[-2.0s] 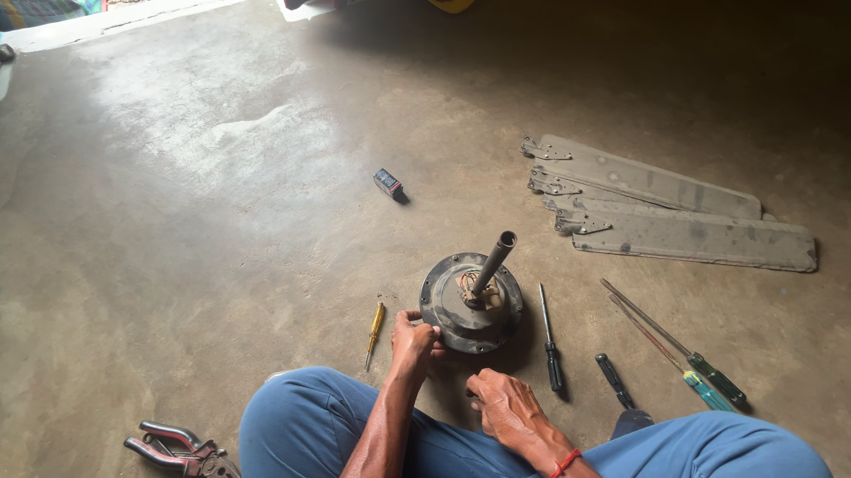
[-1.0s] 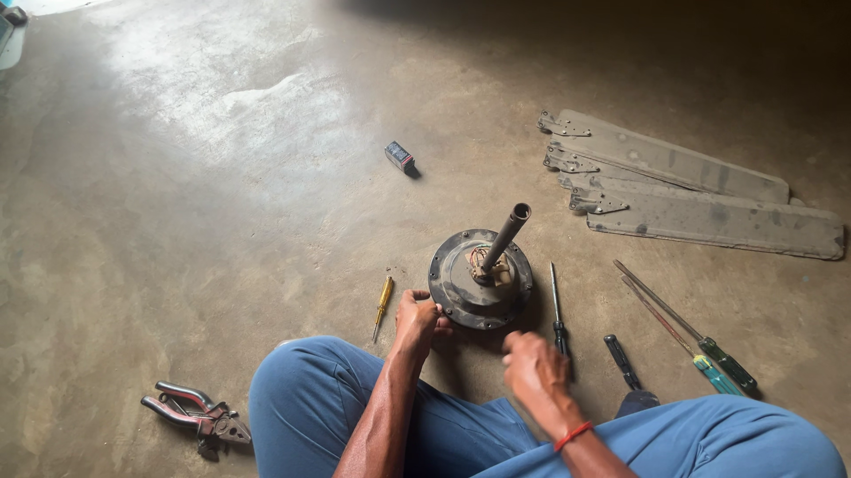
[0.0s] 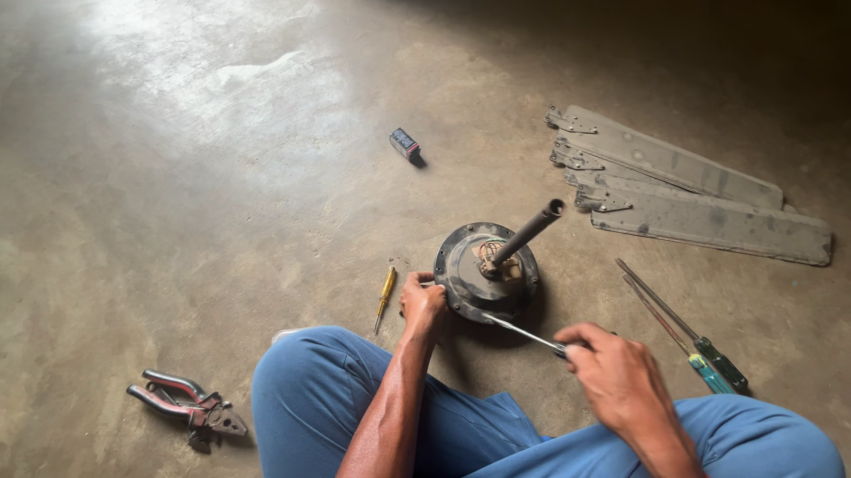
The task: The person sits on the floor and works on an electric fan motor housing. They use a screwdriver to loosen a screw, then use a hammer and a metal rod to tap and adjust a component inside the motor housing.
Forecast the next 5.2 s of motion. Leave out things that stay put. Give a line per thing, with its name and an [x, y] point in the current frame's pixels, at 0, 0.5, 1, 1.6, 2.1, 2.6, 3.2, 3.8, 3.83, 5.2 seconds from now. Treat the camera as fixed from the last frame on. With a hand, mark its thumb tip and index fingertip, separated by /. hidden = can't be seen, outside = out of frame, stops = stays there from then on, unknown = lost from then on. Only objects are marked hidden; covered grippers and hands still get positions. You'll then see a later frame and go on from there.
black-handled screwdriver: [552, 345] [514, 323] [503, 317] [490, 310] [480, 307] [481, 306] [480, 306] [493, 313] [493, 313] [490, 298]
left hand: [438, 289]/[431, 277] [440, 285]/[435, 282] [436, 281]/[437, 281] [438, 282]/[438, 280] [438, 282]/[438, 282] [438, 283]/[439, 283] [438, 283]/[439, 283] [438, 284]/[439, 284] [438, 284]/[439, 284] [449, 291]/[453, 293]
right hand: [572, 345]/[562, 337] [524, 326]/[523, 316] [512, 321]/[512, 310] [500, 308]/[500, 307] [490, 299]/[491, 297] [492, 300]/[493, 298] [492, 300]/[491, 295] [507, 312]/[502, 308] [512, 314]/[507, 310] [504, 301]/[498, 286]

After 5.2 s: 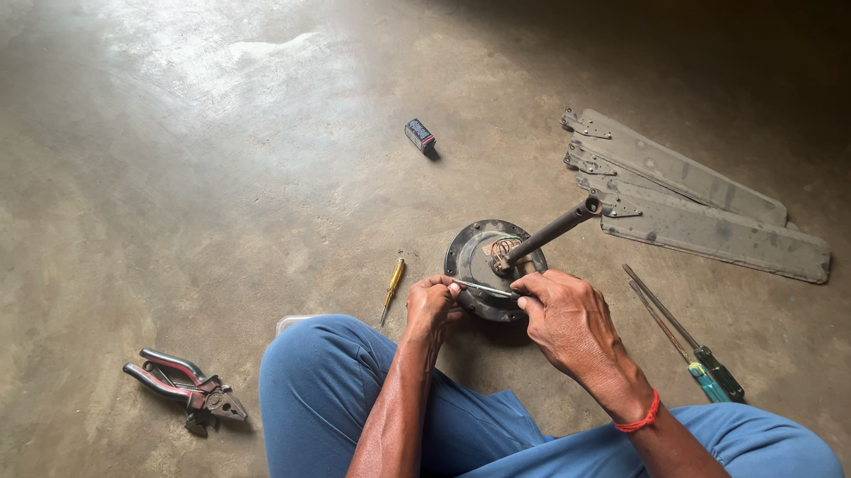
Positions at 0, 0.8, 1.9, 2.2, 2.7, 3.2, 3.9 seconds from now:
black-handled screwdriver: [512, 295] [536, 313] [519, 311] [519, 310] [518, 309] [510, 305] [481, 303]
left hand: [458, 284]/[462, 286] [439, 284]/[438, 278] [433, 272]/[443, 273] [435, 273]/[445, 272] [434, 272]/[447, 272] [436, 272]/[448, 271] [450, 269]/[447, 263]
right hand: [526, 299]/[519, 284] [547, 317]/[542, 304] [527, 311]/[526, 303] [526, 309]/[527, 302] [526, 309]/[525, 301] [520, 303]/[520, 297] [499, 295]/[514, 289]

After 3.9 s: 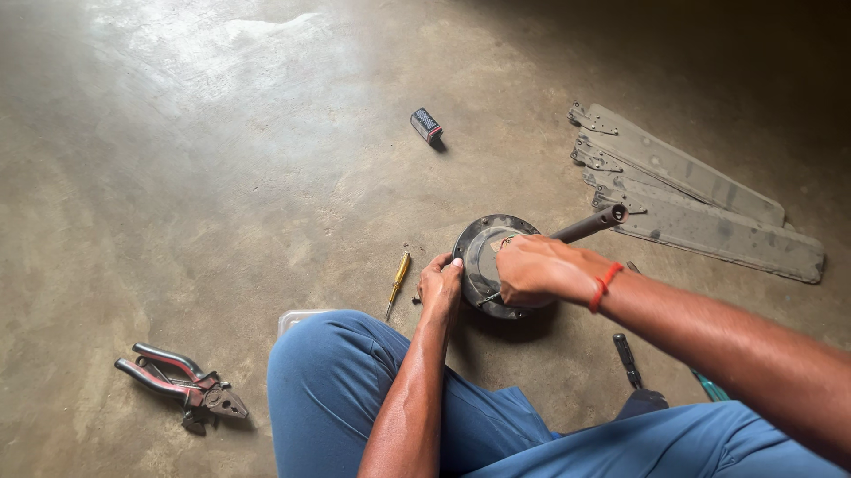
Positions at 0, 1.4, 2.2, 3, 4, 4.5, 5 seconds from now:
black-handled screwdriver: [495, 296] [508, 301] stops
left hand: [458, 261]/[454, 255] [458, 268]/[454, 279] stops
right hand: [514, 289]/[528, 283] [531, 315]/[541, 305] [535, 315]/[546, 308] [536, 297]/[543, 295] [544, 296]/[551, 295] stops

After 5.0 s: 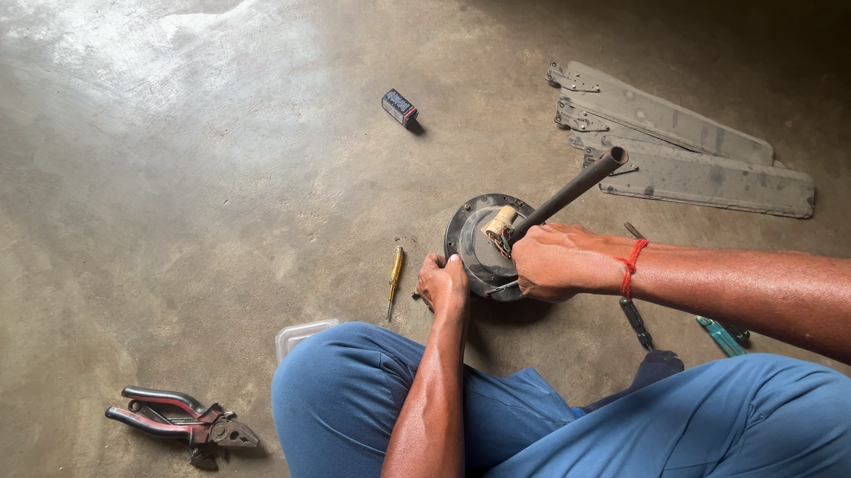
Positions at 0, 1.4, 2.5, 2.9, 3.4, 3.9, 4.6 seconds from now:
black-handled screwdriver: [513, 284] [517, 285] [519, 286] [516, 284] [495, 294] [583, 297] [529, 213]
right hand: [538, 279]/[550, 275] [541, 281]/[549, 275] [546, 282]/[541, 281] [543, 280]/[542, 277] [514, 301]/[524, 295] [589, 300]/[605, 298] [536, 178]/[537, 178]

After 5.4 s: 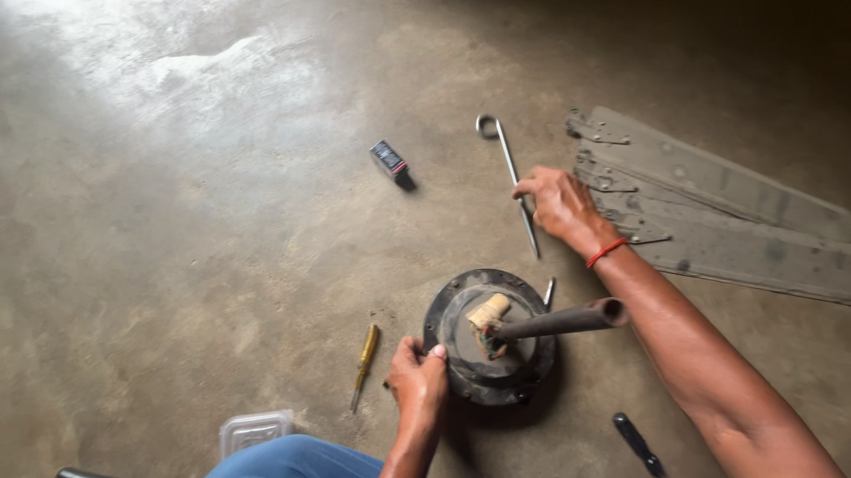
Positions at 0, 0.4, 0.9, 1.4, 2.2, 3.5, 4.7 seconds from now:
round fan motor housing with downrod: [489, 337] [489, 338] [487, 339] [503, 332] [523, 382] [523, 382] [509, 372]
steel rod with looped end: [515, 182] [538, 213] [652, 312] [593, 464] outside outside outside
left hand: [438, 348]/[432, 357] [437, 347]/[430, 355] [440, 344]/[429, 352] [453, 344]/[432, 331] [481, 413]/[490, 413] [442, 322]/[423, 310] [455, 319]/[448, 313]
right hand: [540, 206]/[519, 197] [537, 209]/[532, 211] [649, 306]/[616, 289] [633, 445]/[581, 409] [590, 450]/[563, 433] outside/[661, 452] outside/[609, 459]

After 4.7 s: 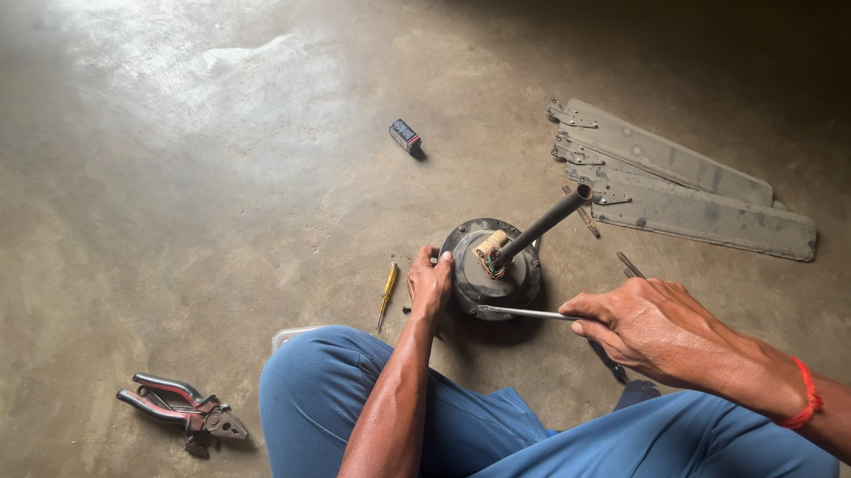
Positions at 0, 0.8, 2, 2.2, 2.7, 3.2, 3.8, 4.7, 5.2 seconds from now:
steel rod with looped end: [558, 316] [544, 312] [528, 311] [532, 311] [545, 320] [549, 320] [547, 316] [547, 323] [548, 308]
right hand: [570, 331]/[561, 309] [549, 327]/[540, 309] [560, 315]/[536, 307] [569, 314]/[538, 303] [578, 332]/[544, 311] [578, 338]/[550, 311] [572, 332]/[547, 307] [578, 330]/[542, 312] [580, 313]/[541, 297]

